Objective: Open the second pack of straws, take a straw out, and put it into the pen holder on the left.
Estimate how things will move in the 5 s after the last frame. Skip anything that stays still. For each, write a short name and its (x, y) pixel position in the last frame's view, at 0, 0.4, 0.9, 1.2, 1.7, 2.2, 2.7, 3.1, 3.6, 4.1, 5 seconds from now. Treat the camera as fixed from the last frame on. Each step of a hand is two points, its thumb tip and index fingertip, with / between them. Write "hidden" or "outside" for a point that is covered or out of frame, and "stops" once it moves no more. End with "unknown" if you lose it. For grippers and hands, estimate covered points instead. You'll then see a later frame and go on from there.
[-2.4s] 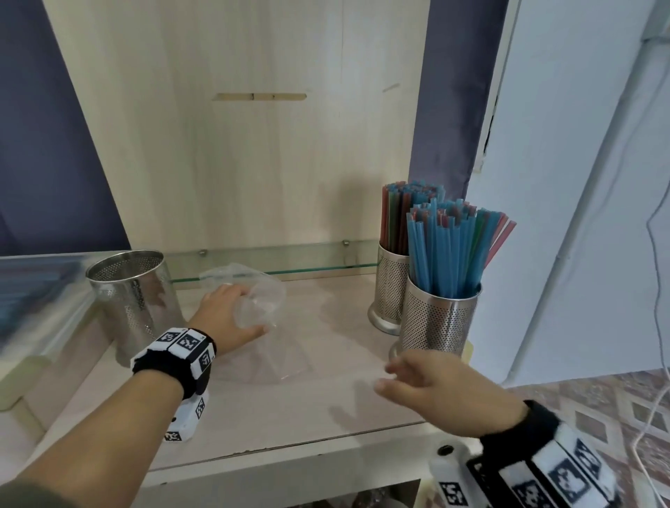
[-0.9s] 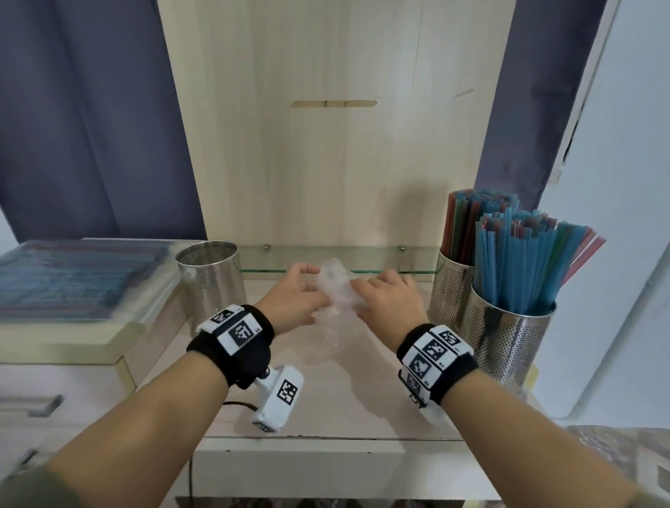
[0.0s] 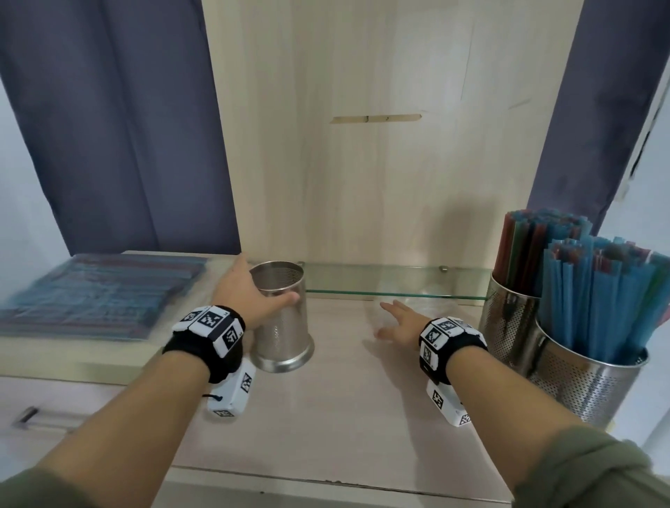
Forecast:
perforated metal pen holder: (281, 317) (316, 327) (360, 346) (386, 355) (410, 361) (420, 360) (435, 364) (441, 369) (436, 365) stops
clear pack of blue and red straws: (105, 294) (105, 294) (105, 294) (105, 294) (101, 301) (199, 288) (325, 253) (350, 326) (349, 335) (378, 342) (361, 347)
left hand: (302, 295)/(258, 261) (333, 311)/(281, 254) (356, 352)/(308, 266) (295, 294)/(260, 252) (190, 308)/(188, 302) (272, 235)/(271, 235) (264, 109)/(267, 119) (295, 196)/(296, 203) (297, 191)/(330, 211) (341, 236)/(360, 240) (349, 192)/(352, 218)
right hand: (375, 333)/(382, 302) (379, 318)/(379, 299) (336, 322)/(376, 268) (362, 329)/(398, 282) (381, 336)/(417, 283) (392, 334)/(429, 285) (403, 337)/(438, 286) (407, 338)/(442, 286) (397, 315)/(448, 258) (390, 250)/(374, 230) (361, 195)/(356, 205)

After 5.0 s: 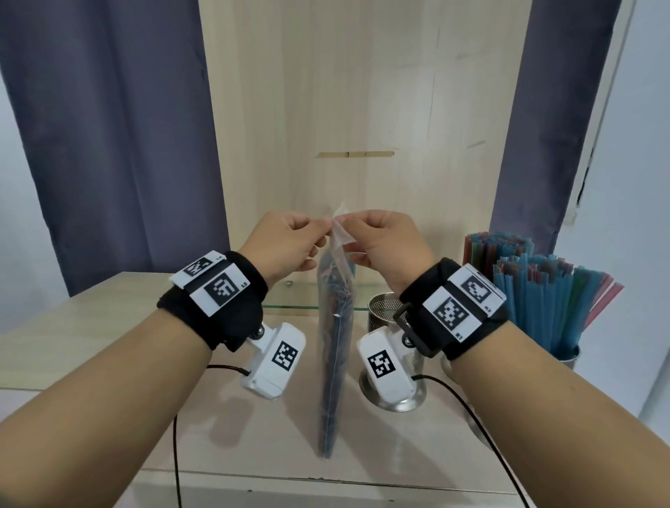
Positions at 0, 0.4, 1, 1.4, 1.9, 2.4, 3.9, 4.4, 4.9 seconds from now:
left hand: (329, 217)/(331, 238) (326, 224)/(335, 237) (329, 248)/(341, 251) (322, 246)/(332, 256) (314, 232)/(320, 244) (330, 271)/(323, 244) (318, 309)/(290, 252) (341, 315)/(304, 236) (301, 262)/(292, 241)
right hand: (338, 220)/(335, 228) (334, 233)/(333, 243) (334, 242)/(340, 254) (345, 237)/(345, 250) (346, 246)/(350, 226) (343, 284)/(347, 230) (349, 325)/(361, 267) (342, 315)/(362, 239) (339, 333)/(349, 250)

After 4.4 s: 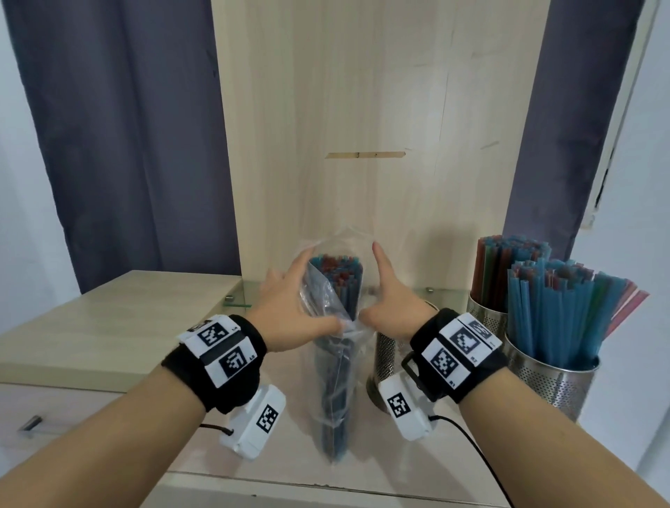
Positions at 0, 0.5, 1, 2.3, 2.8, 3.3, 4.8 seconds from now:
clear pack of blue and red straws: (335, 349) (332, 348) (328, 358) (330, 359) (329, 344) (330, 333) (328, 334)
left hand: (349, 318)/(312, 237) (309, 263)/(300, 242) (294, 264)/(305, 251) (342, 385)/(326, 297) (348, 365)/(309, 294) (351, 362)/(308, 283) (345, 354)/(295, 287)
right hand: (350, 318)/(371, 240) (346, 336)/(358, 252) (344, 345)/(353, 265) (344, 303)/(338, 285) (338, 296)/(356, 274) (327, 299)/(348, 273) (388, 224)/(388, 222)

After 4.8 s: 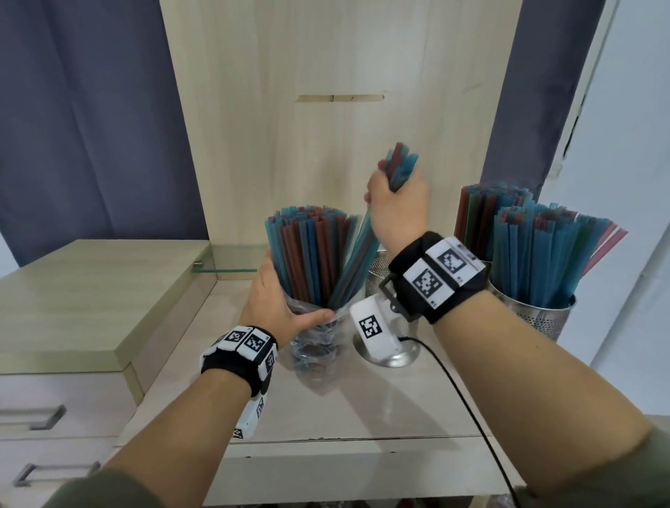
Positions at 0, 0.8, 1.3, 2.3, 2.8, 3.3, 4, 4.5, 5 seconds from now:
perforated metal pen holder: (385, 309) (385, 309) (385, 309) (385, 309) (385, 309) (385, 309) (389, 308) (401, 304) (409, 276)
clear pack of blue and red straws: (312, 293) (322, 279) (322, 279) (322, 279) (322, 279) (322, 279) (330, 294) (315, 298) (313, 299)
bunch of mostly blue straws: (375, 222) (536, 251) outside (616, 201) (570, 255) hidden hidden hidden hidden
left hand: (331, 312)/(273, 247) (414, 263)/(383, 217) (549, 330)/(490, 222) (564, 320)/(512, 234) (555, 318)/(509, 231) (527, 301)/(470, 200) (355, 290)/(280, 236) (329, 304)/(263, 236) (332, 305)/(267, 243)
right hand: (374, 171)/(373, 170) (571, 172)/(579, 172) outside (624, 150)/outside (558, 227)/(551, 209) (556, 248)/(569, 184) (369, 284)/(419, 245) (383, 284)/(433, 245) (325, 256)/(350, 236)

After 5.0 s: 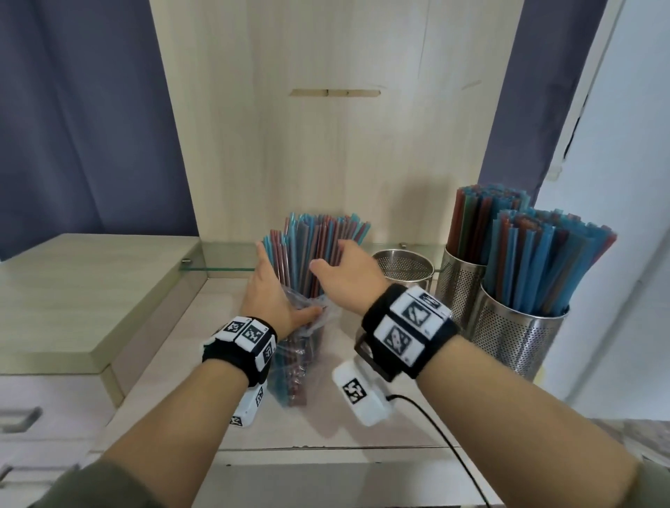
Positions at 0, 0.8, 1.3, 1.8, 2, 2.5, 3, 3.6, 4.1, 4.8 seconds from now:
clear pack of blue and red straws: (301, 302) (293, 283) (294, 285) (291, 284) (287, 285) (282, 288) (281, 285) (280, 285) (280, 287) (285, 288)
bunch of red and blue straws: hidden hidden hidden (330, 240) (327, 240) (332, 217) (342, 203) (329, 200) (351, 178) (421, 160)
left hand: (322, 307)/(256, 242) (323, 289)/(249, 226) (321, 289)/(244, 228) (322, 292)/(238, 231) (324, 290)/(237, 233) (320, 288)/(233, 232) stops
right hand: (314, 258)/(342, 236) (287, 244)/(317, 226) (306, 243)/(320, 235) (309, 246)/(314, 247) (313, 238)/(318, 240) (322, 201)/(317, 204) (336, 173)/(333, 167) (308, 178)/(316, 170) (343, 131)/(348, 119) (404, 117)/(408, 104)

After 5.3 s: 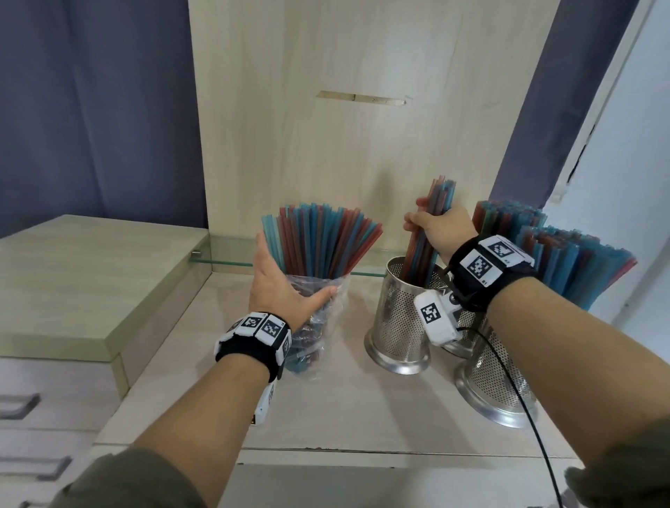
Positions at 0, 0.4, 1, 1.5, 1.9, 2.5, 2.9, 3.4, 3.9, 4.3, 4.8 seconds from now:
perforated metal pen holder: (403, 317) (403, 317) (418, 313) (427, 306) (433, 303) (440, 302) (445, 300) (447, 299) (455, 300) (455, 300) (450, 301)
clear pack of blue and red straws: (313, 285) (320, 281) (335, 283) (354, 281) (359, 278) (388, 278) stops
bunch of red and blue straws: (427, 236) (422, 246) (416, 246) stops
bunch of red and blue straws: hidden hidden hidden hidden (289, 235) (284, 213) (275, 188) (340, 112) (405, 220) (405, 238) (399, 242)
left hand: (334, 286)/(257, 228) (334, 287)/(259, 227) (330, 286)/(260, 229) (332, 278)/(271, 237) (313, 240)/(272, 255) (299, 205)/(287, 226) (281, 158)/(291, 173) (331, 41)/(335, 60) (420, 190)/(409, 204) (425, 239)/(392, 209) (279, 203)/(219, 200)
right hand: (409, 216)/(413, 210) (401, 237)/(417, 241) (391, 301)/(442, 263) (379, 299)/(430, 260) stops

